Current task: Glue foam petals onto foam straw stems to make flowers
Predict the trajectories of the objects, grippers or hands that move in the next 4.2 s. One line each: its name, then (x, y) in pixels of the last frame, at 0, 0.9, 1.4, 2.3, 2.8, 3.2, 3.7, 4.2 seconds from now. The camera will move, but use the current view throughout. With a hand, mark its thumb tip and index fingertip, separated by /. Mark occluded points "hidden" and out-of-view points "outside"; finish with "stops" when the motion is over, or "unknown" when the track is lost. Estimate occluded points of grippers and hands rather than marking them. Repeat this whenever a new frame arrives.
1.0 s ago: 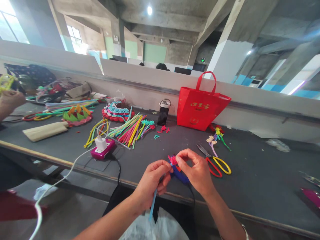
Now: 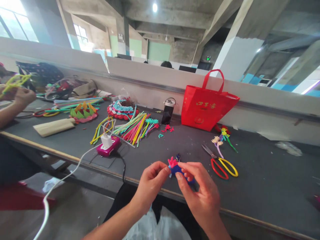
red foam flower on blue stem: (167, 171) (170, 172) (170, 172) (166, 171) (157, 173) (155, 173) (158, 174) (158, 175)
blue hot glue gun: (181, 172) (181, 172) (181, 172) (181, 172) (178, 171) (191, 166) (196, 188) (190, 187)
left hand: (171, 167)/(168, 175) (173, 168)/(173, 176) (173, 168)/(170, 177) (168, 168)/(167, 174) (163, 164)/(164, 168) (159, 163)/(162, 167) (163, 163)/(165, 169) (162, 164)/(165, 170)
right hand: (181, 175)/(179, 166) (183, 167)/(180, 168) (177, 168)/(177, 161) (185, 166)/(185, 161) (182, 178)/(182, 169) (187, 171)/(186, 169) (197, 202)/(183, 194) (188, 199)/(180, 193)

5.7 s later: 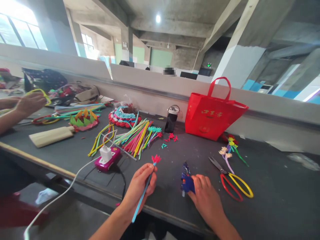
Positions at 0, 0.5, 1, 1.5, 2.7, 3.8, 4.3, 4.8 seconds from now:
red foam flower on blue stem: (150, 178) (158, 160) (158, 157) (153, 157) (165, 176) (171, 187) (171, 188) (167, 183)
blue hot glue gun: (187, 183) (182, 178) (183, 180) stops
small red foam petal: hidden hidden hidden (177, 137) (182, 168) (182, 172) (182, 171) hidden
left hand: (156, 166)/(157, 171) (164, 151)/(164, 157) (163, 150)/(164, 155) (157, 148)/(158, 154) (172, 164)/(172, 171) (179, 175)/(179, 184) (178, 176)/(179, 184) (171, 171)/(174, 178)
right hand: (189, 186)/(190, 180) (184, 180)/(184, 167) (191, 135)/(189, 140) (177, 134)/(178, 134) (185, 166)/(186, 163) (187, 175)/(186, 174) (186, 175)/(186, 175) (198, 175)/(195, 179)

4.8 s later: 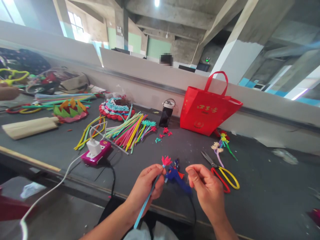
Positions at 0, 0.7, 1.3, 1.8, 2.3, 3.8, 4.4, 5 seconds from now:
blue hot glue gun: (175, 175) (175, 175) (175, 176) (175, 176) (198, 173) (185, 184) (187, 186) (187, 187)
left hand: (163, 167)/(166, 174) (160, 164)/(162, 170) (158, 163)/(162, 168) (156, 163)/(160, 169) (156, 163)/(160, 168) (159, 165)/(163, 170) (162, 165)/(166, 172) (162, 167)/(166, 174)
right hand: (190, 171)/(187, 174) (178, 173)/(177, 183) (176, 185)/(181, 173) (176, 183)/(180, 174) (201, 182)/(190, 177) (184, 199)/(177, 190) (185, 203)/(181, 191) (186, 206)/(182, 193)

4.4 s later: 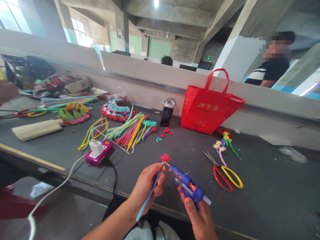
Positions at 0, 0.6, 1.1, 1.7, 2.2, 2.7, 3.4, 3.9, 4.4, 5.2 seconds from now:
red foam flower on blue stem: (159, 175) (159, 176) (159, 176) (159, 175) (144, 163) (147, 161) (150, 167) (161, 183) (162, 187) (162, 188)
blue hot glue gun: (187, 185) (188, 186) (189, 187) (190, 191) (181, 177) stops
small red foam petal: hidden hidden hidden hidden hidden (166, 134) (168, 150) (173, 167) (174, 170) hidden
left hand: (162, 164)/(166, 170) (162, 166)/(166, 172) (162, 166)/(166, 172) (161, 165)/(165, 171) (149, 155)/(150, 158) (150, 154)/(152, 160) (154, 158)/(156, 164) (164, 170)/(168, 178) (167, 175)/(170, 184) (168, 176)/(172, 186)
right hand: (185, 202)/(181, 190) (186, 204)/(182, 192) (187, 205)/(181, 193) (191, 206)/(187, 191) (182, 183)/(184, 178) (168, 136)/(166, 135) (172, 150)/(170, 151) (176, 172)/(175, 167) (180, 174)/(176, 170) (194, 172)/(197, 159)

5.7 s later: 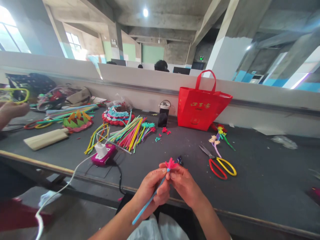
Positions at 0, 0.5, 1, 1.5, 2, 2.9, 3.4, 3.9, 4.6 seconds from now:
red foam flower on blue stem: (163, 180) (156, 175) (164, 184) (152, 172) (153, 172) (143, 164) (145, 167) (149, 170) (153, 172)
blue hot glue gun: (179, 165) (179, 165) (179, 165) (179, 165) (179, 165) (179, 165) (179, 171) (179, 174) (180, 181)
left hand: (165, 170)/(169, 179) (160, 166)/(164, 172) (168, 174)/(171, 184) (156, 163)/(158, 170) (156, 164)/(159, 167) (147, 157)/(147, 161) (148, 159)/(151, 162) (152, 162)/(153, 166) (156, 164)/(158, 168)
right hand: (170, 175)/(165, 171) (178, 169)/(177, 175) (171, 176)/(165, 173) (185, 175)/(184, 182) (198, 187)/(198, 205) (178, 184)/(177, 191) (180, 176)/(184, 167) unknown

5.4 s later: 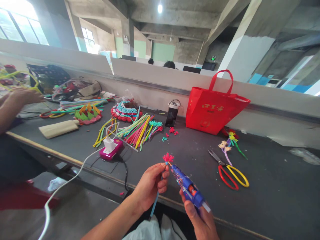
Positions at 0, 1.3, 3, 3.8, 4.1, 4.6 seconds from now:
red foam flower on blue stem: (163, 174) (151, 165) (151, 165) (154, 164) (160, 161) (169, 162)
blue hot glue gun: (190, 187) (185, 173) (183, 171) stops
small red foam petal: hidden hidden (170, 131) (174, 137) (177, 138) (184, 150)
left hand: (167, 165)/(168, 171) (153, 159)/(154, 163) (154, 160)/(152, 166) (157, 158)/(157, 163) (163, 155)/(163, 158) (170, 155)/(172, 158)
right hand: (187, 203)/(183, 192) (185, 179)/(187, 171) (167, 132)/(168, 130) (173, 137)/(173, 135) (176, 137)/(176, 138) (188, 149)/(184, 149)

